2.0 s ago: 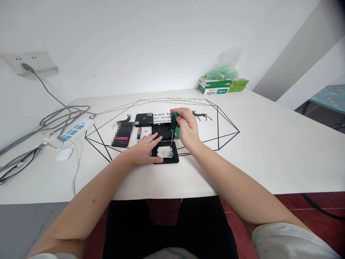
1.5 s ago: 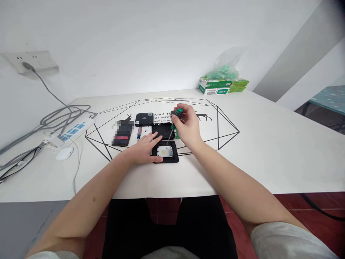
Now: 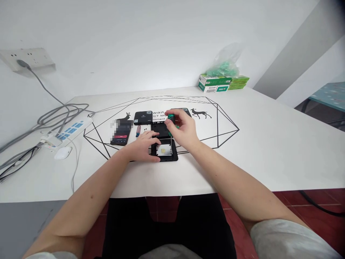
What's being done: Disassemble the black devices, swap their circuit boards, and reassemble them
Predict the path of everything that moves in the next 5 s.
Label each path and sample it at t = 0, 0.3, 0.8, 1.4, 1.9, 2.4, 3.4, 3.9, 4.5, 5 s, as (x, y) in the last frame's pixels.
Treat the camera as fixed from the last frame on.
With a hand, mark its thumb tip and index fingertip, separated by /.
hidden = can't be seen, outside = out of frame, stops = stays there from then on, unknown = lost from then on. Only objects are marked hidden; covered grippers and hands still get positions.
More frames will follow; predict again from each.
left hand: (159, 160)/(159, 149) (159, 159)/(156, 150) (159, 158)/(156, 150) (159, 158)/(156, 149) (159, 158)/(156, 149) (159, 158)/(156, 149) (159, 159)/(156, 149) (159, 158)/(156, 149) (160, 159)/(156, 150) (160, 157)/(162, 142)
right hand: (167, 120)/(166, 114) (166, 123)/(164, 117) (165, 124)/(163, 118) (165, 124)/(163, 119) (165, 125)/(162, 120) (161, 129)/(159, 122) (174, 116)/(168, 119) (174, 109)/(168, 119) (172, 116)/(163, 119) (172, 119)/(167, 124)

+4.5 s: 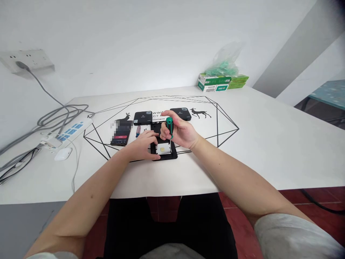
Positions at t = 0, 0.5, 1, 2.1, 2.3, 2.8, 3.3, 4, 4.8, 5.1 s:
left hand: (160, 159)/(157, 150) (160, 157)/(162, 142) (160, 155)/(161, 142) (160, 153)/(160, 142) (160, 152)/(160, 142) (160, 152)/(161, 142) (160, 151)/(160, 142) (160, 152)/(161, 140) (160, 152)/(161, 135) (160, 151)/(161, 135)
right hand: (172, 116)/(163, 119) (172, 119)/(167, 124) (176, 112)/(169, 121) (171, 122)/(169, 122) (176, 113)/(171, 121) (177, 111)/(171, 121) (175, 115)/(170, 120) (171, 116)/(167, 119) (169, 119)/(167, 118) (172, 114)/(164, 116)

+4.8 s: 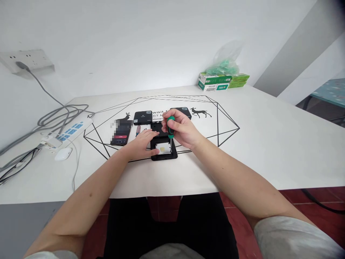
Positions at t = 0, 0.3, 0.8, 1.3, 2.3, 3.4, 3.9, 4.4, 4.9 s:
green and black screwdriver: (171, 131) (170, 131) (170, 132) (169, 131) (169, 130) (168, 127) (167, 120) (182, 117) hidden
left hand: (160, 152)/(161, 134) (159, 151)/(161, 135) (159, 151)/(160, 135) (159, 151)/(160, 135) (160, 150)/(160, 136) (160, 151)/(161, 137) (159, 143)/(158, 146) (142, 131)/(145, 129) (154, 143)/(154, 133)
right hand: (169, 119)/(167, 118) (171, 114)/(164, 115) (166, 120)/(163, 116) (165, 122)/(165, 116) (168, 115)/(160, 113) (170, 112)/(166, 107) (173, 109)/(173, 103) (180, 105)/(183, 101) (195, 121)/(196, 118)

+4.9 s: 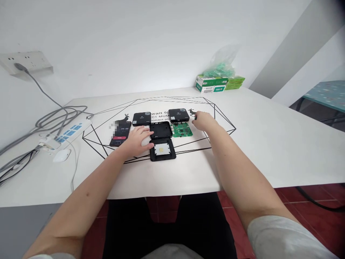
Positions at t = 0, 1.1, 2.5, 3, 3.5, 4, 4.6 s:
silver metal plate with yellow pad: (162, 149) (161, 149) (179, 146) stops
green circuit board: (182, 129) (182, 129) (182, 129) (177, 130) (184, 115) (156, 127) (156, 130)
left hand: (153, 144)/(153, 133) (154, 156)/(157, 137) (156, 151)/(158, 140) (156, 144)/(157, 136) (151, 138)/(153, 133) (157, 136)/(153, 131) (155, 136)/(153, 134)
right hand: (193, 122)/(194, 119) (164, 153)/(160, 149) (182, 154)/(177, 144) (184, 138)/(184, 139) (188, 111)/(189, 114) (162, 131)/(161, 132) (161, 134)/(159, 136)

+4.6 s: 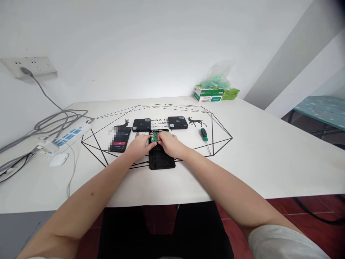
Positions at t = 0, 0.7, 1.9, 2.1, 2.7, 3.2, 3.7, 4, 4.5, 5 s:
silver metal plate with yellow pad: (178, 158) (178, 158) (178, 158) (178, 158) (179, 154) (180, 150) (162, 156) stops
left hand: (155, 143)/(153, 140) (155, 142)/(152, 140) (151, 143)/(153, 142) (152, 142)/(154, 143) (155, 149)/(154, 143) (154, 165)/(157, 145) (152, 158)/(156, 153) (152, 157)/(156, 154) (154, 156)/(155, 154) (138, 138)/(140, 137)
right hand: (161, 141)/(159, 143) (164, 143)/(173, 146) (169, 142)/(172, 143) (169, 141)/(172, 143) (184, 163)/(183, 151) (185, 158)/(180, 148) (166, 163)/(164, 155) (164, 166)/(165, 157) (165, 166)/(164, 157) (198, 136)/(202, 133)

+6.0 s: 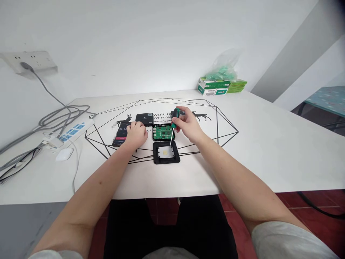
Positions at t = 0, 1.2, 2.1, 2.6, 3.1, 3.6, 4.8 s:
green and black screwdriver: (175, 123) (167, 124) (172, 120) (172, 120) (173, 121) (172, 121) (159, 134)
left hand: (145, 132)/(146, 134) (144, 134)/(147, 131) (151, 130)/(153, 131) (151, 131)/(155, 128) (153, 132)/(157, 131) (153, 137)/(158, 137) (155, 151)/(159, 153)
right hand: (169, 118)/(175, 109) (163, 126)/(166, 121) (170, 118)/(177, 114) (169, 119)/(176, 115) (170, 119)/(177, 115) (169, 124)/(173, 113) (160, 136)/(154, 121)

